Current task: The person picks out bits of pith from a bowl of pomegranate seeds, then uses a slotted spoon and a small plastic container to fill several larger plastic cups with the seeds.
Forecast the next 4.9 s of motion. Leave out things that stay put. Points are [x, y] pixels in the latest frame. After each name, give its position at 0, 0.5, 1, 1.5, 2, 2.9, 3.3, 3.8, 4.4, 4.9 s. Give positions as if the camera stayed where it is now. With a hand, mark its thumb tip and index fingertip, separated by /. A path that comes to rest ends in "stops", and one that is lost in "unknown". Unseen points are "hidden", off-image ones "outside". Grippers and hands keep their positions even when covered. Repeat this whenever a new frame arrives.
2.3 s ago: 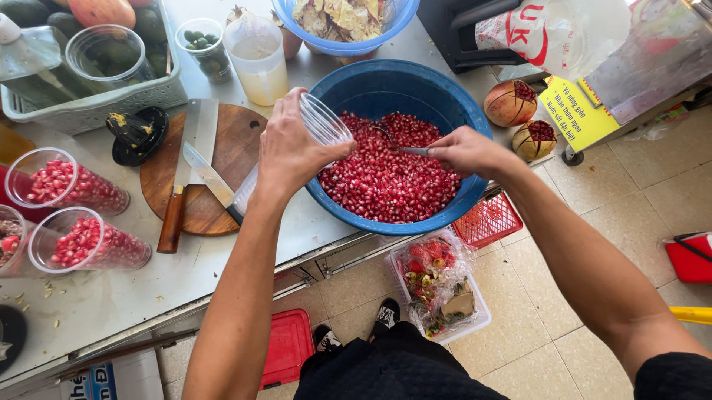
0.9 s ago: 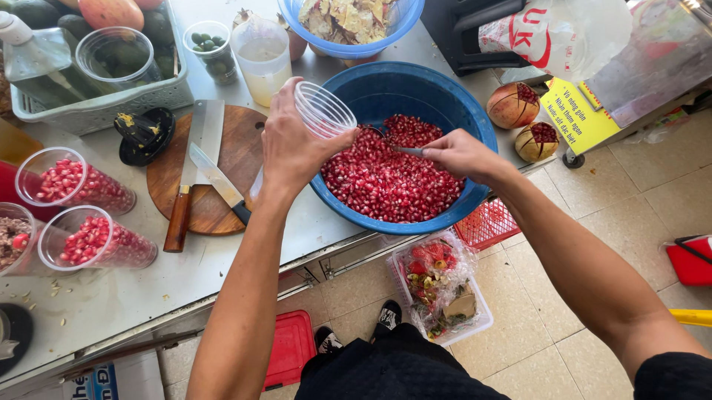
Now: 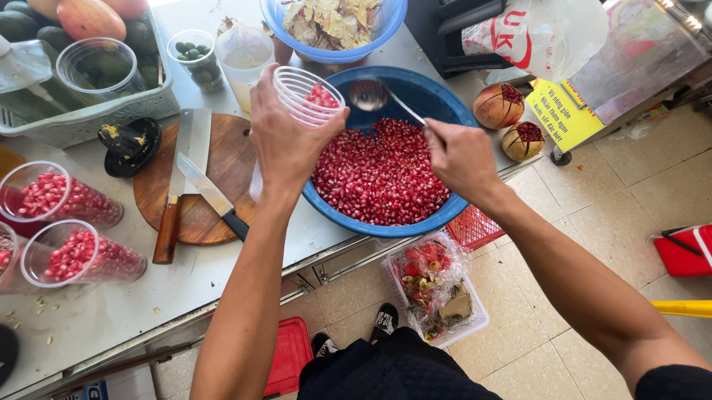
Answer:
metal slotted spoon: [396, 102] [387, 157] [413, 126] [418, 31] [389, 129] [463, 63] [444, 67] [433, 73] [365, 158] [294, 192]
stack of clear plastic cups: [291, 124] [271, 135] [285, 165] [307, 94] [299, 113] [370, 116] [374, 115] [338, 127] [208, 210] [176, 249]
clear plastic cup: [306, 100] [272, 117] [336, 133] [311, 75] [296, 90] [377, 94] [380, 93] [338, 105] [189, 197] [141, 248]
left hand: [345, 113]/[270, 63] [314, 129]/[239, 83] [361, 161]/[319, 95] [355, 94]/[269, 35] [341, 104]/[259, 53] [407, 114]/[348, 59] [411, 117]/[354, 56] [373, 126]/[307, 71] [239, 200]/[166, 161] [222, 249]/[118, 218]
right hand: [425, 130]/[423, 118] [406, 160]/[405, 165] [467, 119]/[460, 127] [469, 116]/[469, 86] [410, 151]/[408, 143] [537, 88]/[527, 87] [522, 97]/[506, 98] [502, 108]/[486, 101] [393, 167]/[400, 164] [151, 284]/[120, 176]

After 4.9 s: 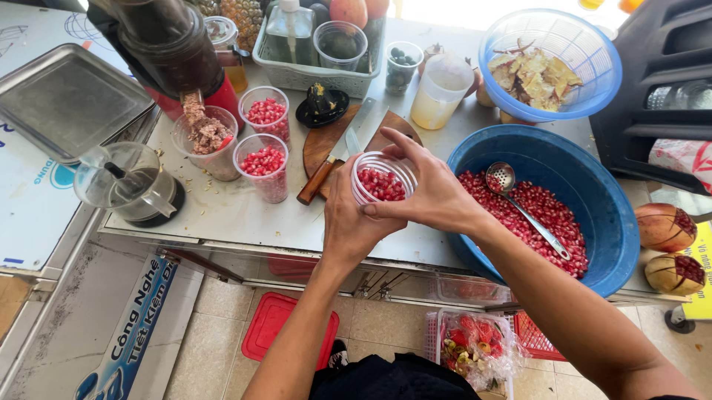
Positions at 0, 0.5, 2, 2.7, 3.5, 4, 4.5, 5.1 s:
metal slotted spoon: [521, 207] [521, 207] [561, 194] [603, 228] [700, 174] [579, 220] [636, 205] [605, 195]
stack of clear plastic cups: [378, 198] [308, 211] [464, 213] [463, 199] [490, 165] [476, 177] [453, 187] [488, 162]
clear plastic cup: [383, 183] [387, 105] [424, 119] stops
clear plastic cup: hidden hidden [485, 196] [500, 193] [520, 151] [500, 167] [509, 182] [505, 150]
left hand: [407, 218]/[359, 153] [339, 208]/[292, 162] [507, 220]/[480, 164] [516, 225]/[498, 159] [540, 178]/[511, 113] [517, 196]/[495, 134] [520, 216]/[506, 153] [528, 176]/[495, 113]
right hand: [370, 212]/[384, 125] [382, 102]/[413, 38] [550, 223]/[559, 226] [597, 235]/[586, 235] [641, 213]/[639, 198] [570, 232]/[561, 231] [637, 219]/[619, 219] [573, 216]/[571, 212]

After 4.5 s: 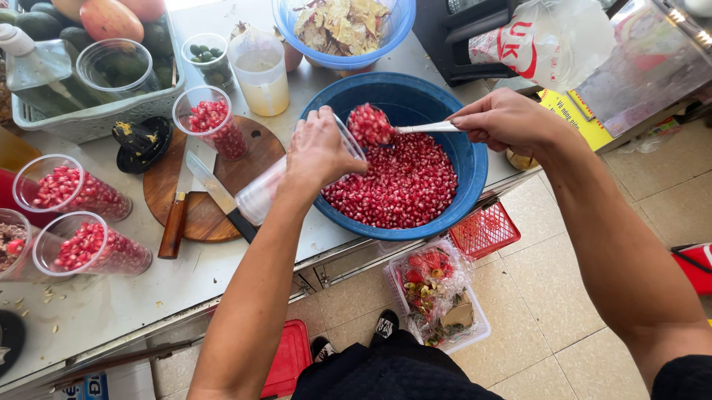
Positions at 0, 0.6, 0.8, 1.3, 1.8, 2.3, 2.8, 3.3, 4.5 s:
metal slotted spoon: [409, 129] [399, 125] [376, 142] [404, 148] [384, 100] [401, 133] [401, 161] [391, 108] [391, 141]
stack of clear plastic cups: [291, 171] [297, 136] [295, 140] [293, 161] [317, 128] [280, 145] [302, 151] [309, 150] [269, 157]
clear plastic cup: [340, 140] [307, 116] [304, 121] [322, 137] [336, 103] [287, 125] [314, 134] [334, 122] [274, 135]
left hand: [365, 168]/[325, 112] [341, 131]/[274, 83] [335, 136]/[272, 90] [347, 159]/[301, 104] [367, 122]/[303, 66] [322, 143]/[252, 93] [341, 156]/[290, 103] [362, 145]/[309, 93] [303, 153]/[236, 101]
right hand: [456, 121]/[446, 127] [416, 140]/[415, 136] [398, 158]/[394, 151] [444, 138]/[437, 144] [433, 151]/[426, 125] [430, 148]/[428, 143] [428, 151]/[422, 156] [450, 115]/[438, 107] [422, 157]/[422, 152]

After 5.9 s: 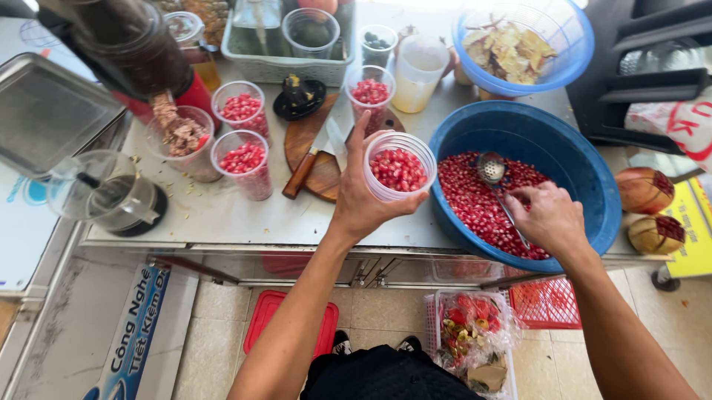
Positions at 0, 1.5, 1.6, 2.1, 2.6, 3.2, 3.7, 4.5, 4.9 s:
metal slotted spoon: [501, 196] [505, 182] [505, 182] [505, 182] [517, 176] [569, 189] [561, 191] [534, 169] [530, 199]
stack of clear plastic cups: [394, 182] [294, 223] [314, 209] [446, 179] [442, 189] [456, 172] [432, 174] [449, 156] [441, 162]
clear plastic cup: [398, 168] [307, 110] [309, 103] stops
clear plastic cup: hidden hidden hidden [458, 167] [456, 170] [469, 165] [482, 170] [473, 143] [473, 152]
left hand: [425, 198]/[363, 112] [328, 226]/[264, 154] [350, 212]/[285, 139] [488, 194]/[444, 134] [484, 196]/[443, 144] [488, 195]/[457, 142] [491, 202]/[479, 144] [493, 169]/[458, 115] [488, 178]/[461, 126]
right hand: [505, 200]/[510, 195] [296, 108]/[326, 52] [331, 117]/[345, 89] [487, 158]/[463, 174] [533, 199]/[536, 207] [594, 209]/[586, 203] [600, 200]/[584, 202] [548, 195]/[543, 191] [554, 200]/[542, 207]

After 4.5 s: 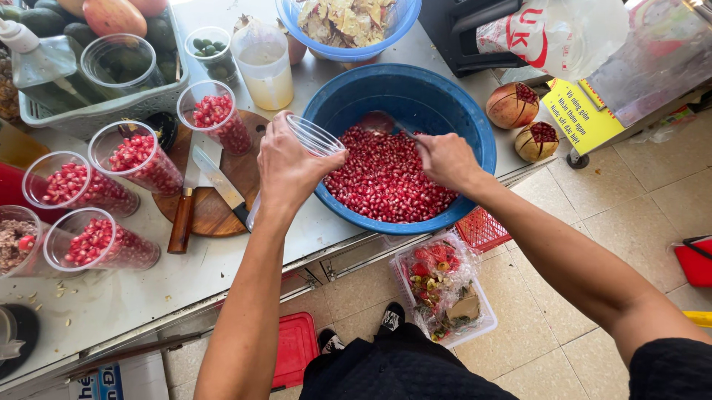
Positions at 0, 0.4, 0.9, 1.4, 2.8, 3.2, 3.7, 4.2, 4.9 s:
metal slotted spoon: [396, 128] [405, 158] [381, 132] [417, 123] [390, 68] [379, 132] [395, 162] [394, 102] [400, 145]
stack of clear plastic cups: [296, 160] [294, 168] [312, 148] [302, 144] [304, 117] [290, 141] [304, 144] [320, 136] [313, 123]
clear plastic cup: [314, 137] [320, 144] [339, 119] [311, 125] [311, 98] [293, 123] [316, 129] [345, 108] [309, 102]
left hand: [344, 155]/[286, 114] [345, 165]/[299, 122] [366, 140]/[314, 101] [343, 144]/[283, 100] [347, 113]/[279, 65] [328, 139]/[262, 94] [345, 151]/[295, 97] [374, 130]/[319, 80] [352, 120]/[280, 64]
right hand: [420, 147]/[416, 144] [426, 150]/[421, 159] [422, 155]/[410, 143] [440, 141]/[441, 138] [441, 130]/[437, 109] [407, 151]/[405, 147] [427, 151]/[424, 160] [450, 120]/[440, 104] [428, 154]/[431, 152]

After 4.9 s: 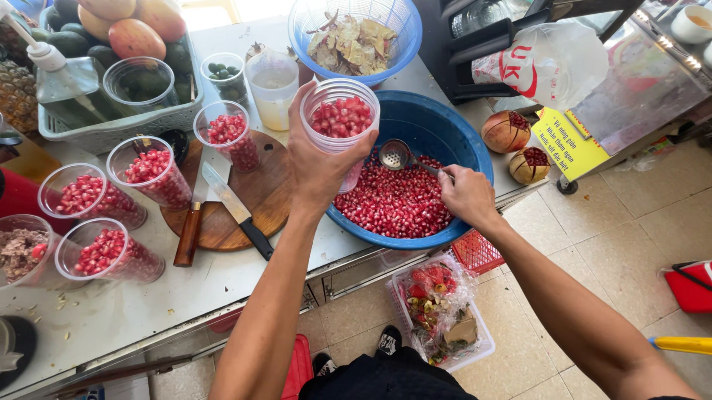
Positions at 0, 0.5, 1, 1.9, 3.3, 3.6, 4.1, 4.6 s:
metal slotted spoon: [414, 162] [392, 181] [350, 218] hidden [385, 179] [399, 181] [389, 143] [416, 161]
stack of clear plastic cups: [340, 136] [276, 185] [194, 275] [217, 286] [306, 245] [304, 206] [325, 166] [322, 183]
clear plastic cup: [339, 116] [275, 170] [173, 226] [206, 203] stops
left hand: [377, 134]/[314, 82] [318, 188]/[233, 141] [237, 269]/[147, 246] [231, 271]/[179, 231] [338, 235]/[294, 192] [344, 213]/[298, 165] [378, 159]/[326, 112] [357, 186]/[310, 143]
right hand: [440, 173]/[443, 171] [330, 179]/[324, 121] [171, 244]/[165, 128] [362, 153]/[371, 149] [404, 184]/[398, 180] [428, 176]/[418, 181] [428, 169]/[416, 150] [441, 177]/[437, 172]

